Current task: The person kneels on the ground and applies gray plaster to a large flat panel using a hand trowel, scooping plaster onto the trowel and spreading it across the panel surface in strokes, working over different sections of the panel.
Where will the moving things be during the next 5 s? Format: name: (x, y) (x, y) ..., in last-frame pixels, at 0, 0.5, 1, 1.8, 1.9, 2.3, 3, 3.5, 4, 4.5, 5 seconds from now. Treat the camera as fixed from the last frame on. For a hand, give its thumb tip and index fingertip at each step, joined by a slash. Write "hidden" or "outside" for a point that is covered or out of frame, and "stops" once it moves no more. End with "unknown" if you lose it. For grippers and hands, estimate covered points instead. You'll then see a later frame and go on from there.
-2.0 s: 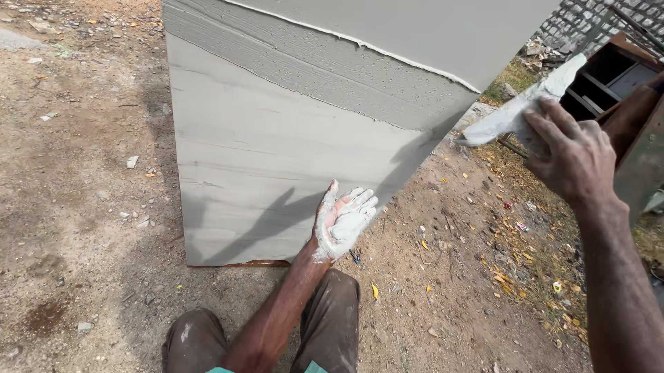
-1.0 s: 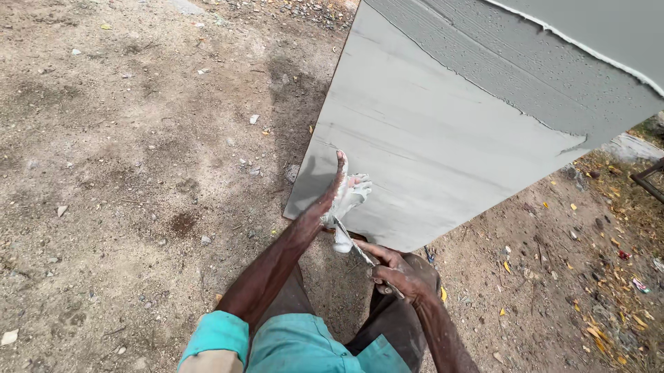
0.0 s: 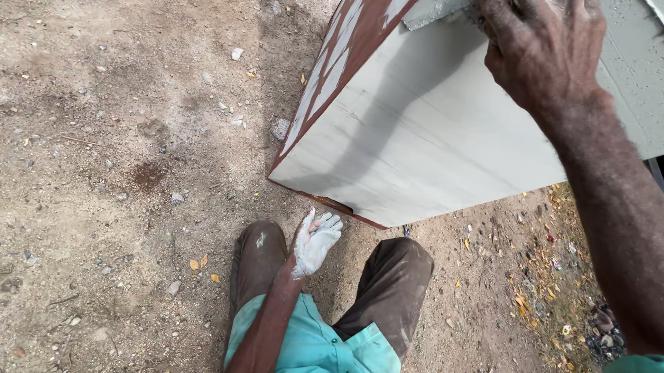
plaster-coated T-shaped hand trowel: (456, 6) (532, 77) (575, 147) (446, 233) (412, 234) (383, 238) (289, 299) (294, 295) (295, 295) (296, 293) (285, 295)
left hand: (311, 205)/(335, 207) (315, 206)/(334, 211) (322, 206)/(334, 218) (395, 187)/(404, 187) (402, 189)/(407, 190) (318, 166)/(336, 183) (260, 249)/(311, 251) (262, 247)/(312, 250) (266, 245)/(313, 252) (266, 246)/(316, 252) (273, 248)/(302, 254)
right hand: (507, 39)/outside (533, 128)/(529, 92) (556, 178)/(563, 158) (449, 254)/(449, 222) (422, 257)/(413, 226) (402, 267)/(384, 243) (499, 166)/(460, 169) (501, 150)/(468, 155) (495, 147)/(469, 154) (471, 181)/(468, 180) (464, 299)/(455, 296)

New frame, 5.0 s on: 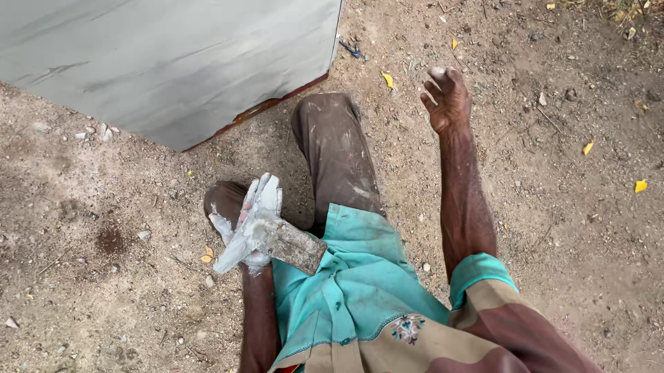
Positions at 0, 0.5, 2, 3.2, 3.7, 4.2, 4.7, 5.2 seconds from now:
plaster-coated T-shaped hand trowel: (267, 234) (263, 233) (265, 207) (248, 136) outside (172, 1) (303, 35) hidden
left hand: (214, 220)/(255, 190) (210, 218)/(256, 185) (209, 193)/(243, 168) (89, 215)/(90, 152) (140, 209)/(149, 161) (107, 182)/(115, 128) (119, 169)/(140, 112) (142, 171)/(163, 125)
right hand: (450, 71)/(441, 74) (445, 100)/(445, 109) (276, 185)/(265, 160) (280, 157)/(244, 118) outside unknown

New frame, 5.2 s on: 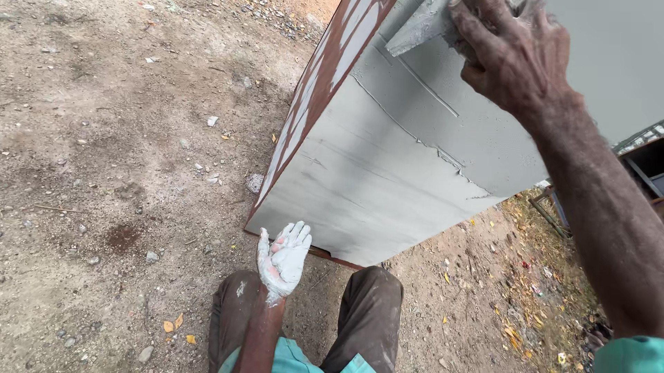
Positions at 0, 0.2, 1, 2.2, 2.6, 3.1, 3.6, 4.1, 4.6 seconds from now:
plaster-coated T-shaped hand trowel: (446, 19) (429, 11) (424, 31) (464, 231) (329, 266) (379, 252) (454, 10) (437, 1) (452, 16)
left hand: (259, 227)/(293, 218) (255, 228)/(289, 219) (266, 234)/(298, 226) (390, 209)/(421, 223) (267, 212)/(297, 199) (250, 213)/(304, 199) (238, 229)/(278, 217) (230, 238)/(270, 223) (232, 238)/(274, 223)
right hand: (472, 70)/(458, 18) (460, 56)/(444, 7) (457, 73)/(439, 26) (473, 269)/(476, 228) (338, 295)/(337, 259) (390, 265)/(381, 252) (482, 70)/(469, 18) (479, 45)/(459, 5) (484, 65)/(467, 19)

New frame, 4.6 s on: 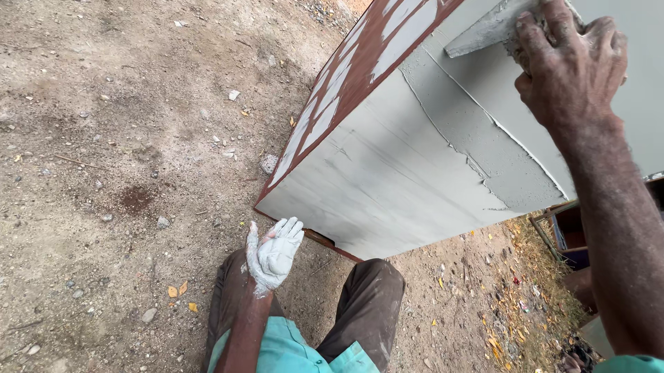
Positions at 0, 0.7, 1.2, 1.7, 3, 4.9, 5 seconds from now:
plaster-coated T-shaped hand trowel: (508, 26) (357, 261) (376, 254) hidden (491, 209) hidden hidden
left hand: (249, 216)/(291, 207) (321, 199)/(331, 205) (294, 174)/(310, 184) (272, 237)/(298, 238) (287, 253)/(299, 261) (227, 259)/(254, 248) (225, 263)/(252, 252)
right hand: (531, 80)/(524, 31) (364, 279)/(356, 251) (382, 267)/(370, 241) unknown

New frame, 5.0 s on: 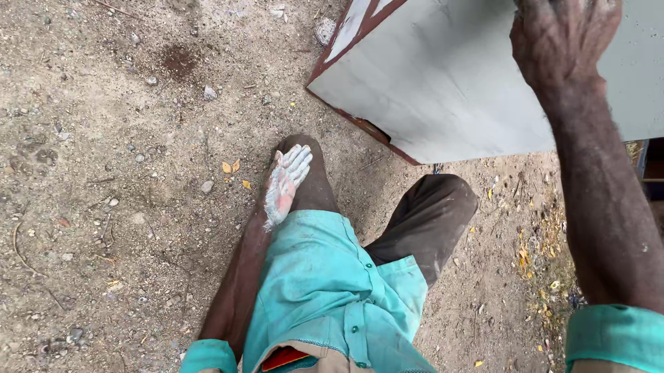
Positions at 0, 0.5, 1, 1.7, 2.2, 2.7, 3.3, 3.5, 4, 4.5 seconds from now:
plaster-coated T-shaped hand trowel: hidden hidden (543, 87) (541, 153) (425, 157) (438, 117) (427, 53) (434, 20) outside (452, 143)
left hand: (280, 146)/(306, 137) (295, 154)/(317, 147) (304, 156)/(322, 154) (357, 158)/(368, 161) (422, 93)/(448, 114) (310, 54)/(358, 37) (273, 98)/(325, 82) (267, 107)/(316, 92) (323, 64)/(374, 49) (316, 77)/(374, 74)
right hand: (542, 13)/outside (528, 30)/outside (532, 125)/(542, 95) (513, 158)/(544, 141) (411, 200)/(433, 158) (425, 151)/(431, 115) (450, 101)/(443, 61) (462, 52)/(439, 25) outside (464, 160)/(454, 153)

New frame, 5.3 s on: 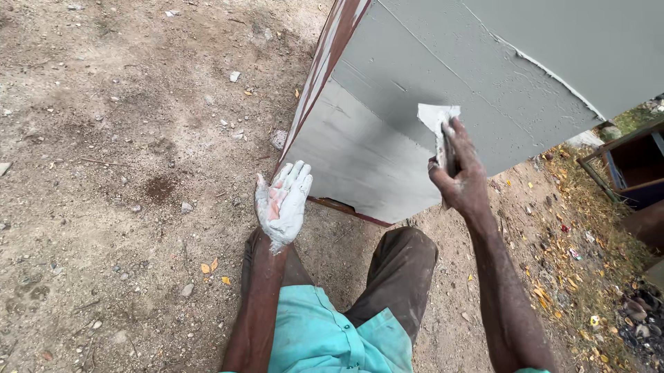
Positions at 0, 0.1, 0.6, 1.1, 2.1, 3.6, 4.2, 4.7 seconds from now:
plaster-coated T-shaped hand trowel: (441, 130) (463, 63) (419, 2) (406, 12) (597, 137) (360, 226) hidden hidden
left hand: (255, 174)/(291, 159) (257, 185)/(290, 170) (255, 200)/(285, 185) (259, 206)/(289, 193) (317, 199)/(343, 200) (305, 179)/(324, 188) (305, 215)/(319, 209) (324, 229)/(334, 225)
right hand: (433, 170)/(445, 129) (457, 117)/(472, 65) (450, 40)/outside (444, 43)/outside (591, 182)/(595, 148) (388, 232)/(357, 228) (393, 116)/(373, 95) (390, 117)/(367, 98)

